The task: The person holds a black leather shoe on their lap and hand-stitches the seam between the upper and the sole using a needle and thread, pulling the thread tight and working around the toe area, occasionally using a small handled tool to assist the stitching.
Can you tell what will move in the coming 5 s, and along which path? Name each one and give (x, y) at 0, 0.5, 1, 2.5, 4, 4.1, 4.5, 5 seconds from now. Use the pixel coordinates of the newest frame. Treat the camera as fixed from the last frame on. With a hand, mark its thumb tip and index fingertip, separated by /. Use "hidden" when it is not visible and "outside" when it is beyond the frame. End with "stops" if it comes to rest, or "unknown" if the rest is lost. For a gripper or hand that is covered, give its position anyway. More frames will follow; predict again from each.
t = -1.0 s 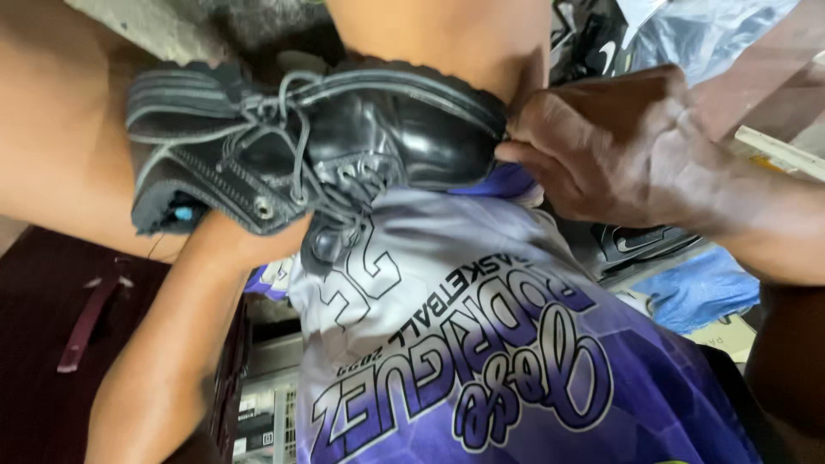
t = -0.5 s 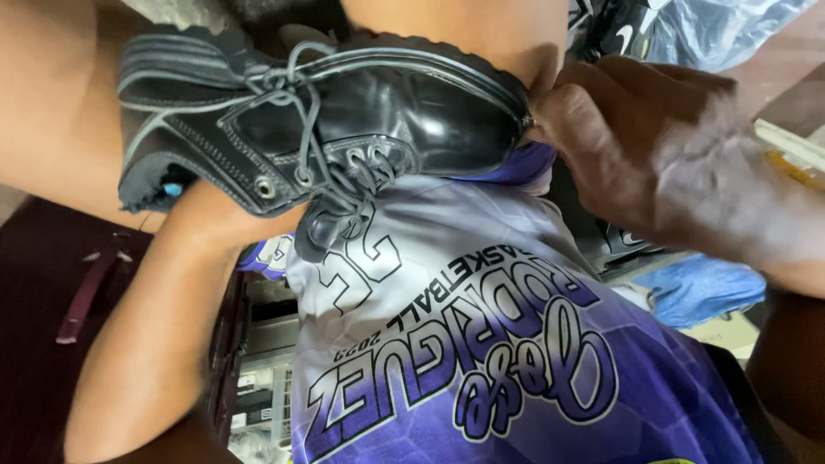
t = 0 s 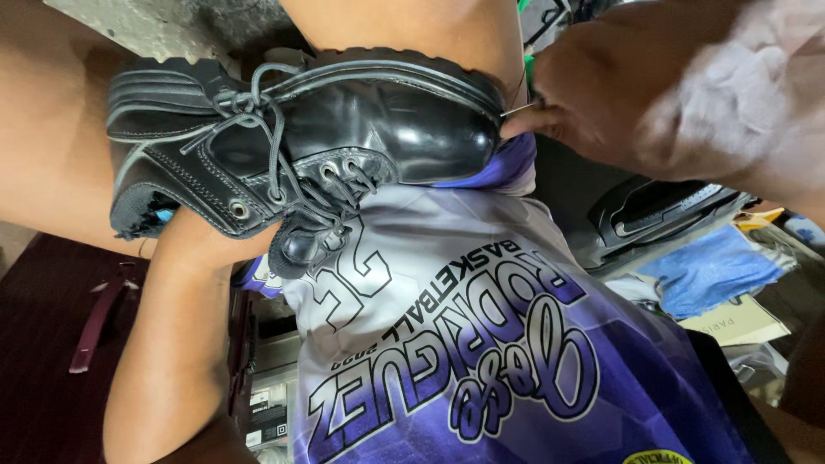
black leather shoe: (303, 144) (302, 146) (323, 144) (291, 147) (317, 119) (313, 119) (296, 128) (318, 122)
small stitching awl: (526, 107) (652, 21) hidden hidden (555, 89) (538, 94) (527, 94) (532, 109)
black thread: (144, 247) (513, 100) (164, 247) (502, 88) (73, 261) (83, 253) (124, 223) (151, 241)
left hand: (303, 190)/(298, 162) (230, 258)/(227, 217) (538, 118)/(533, 97) (523, 182)/outside (35, 307)/(39, 293) unknown
right hand: (524, 145)/(585, 93) (576, 125)/(664, 63) (566, 142)/(653, 71) unknown

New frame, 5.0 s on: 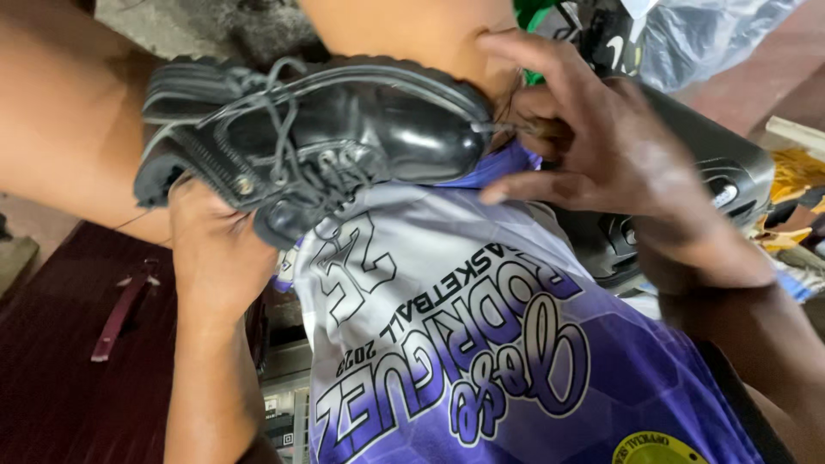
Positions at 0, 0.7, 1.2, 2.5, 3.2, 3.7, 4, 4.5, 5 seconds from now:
black leather shoe: (316, 135) (312, 154) (315, 152) (397, 157) (338, 143) (297, 146) (293, 144) (271, 149) (351, 133)
small stitching awl: (516, 128) (623, 97) (411, 98) (551, 153) (500, 142) (471, 151) (466, 154) (512, 136) (565, 115)
black thread: (129, 222) (129, 222) (129, 222) (129, 222) (129, 222) (129, 222) (175, 228) (221, 233) (249, 237)
left hand: (305, 190)/(300, 172) (307, 209)/(294, 172) (316, 218)/(308, 206) (503, 216)/(523, 97) (464, 205)/(471, 94) (437, 202)/(443, 105) (433, 206)/(440, 115) (422, 258)/(402, 182) (158, 273)/(160, 280)
right hand: (495, 199)/(497, 60) (563, 158)/(561, 145) (387, 106)/(430, 114) (574, 156)/(556, 142) (546, 149)/(516, 137) (519, 159)/(492, 149) (516, 168)/(478, 143) (502, 168)/(512, 160) (536, 133)/(536, 116)

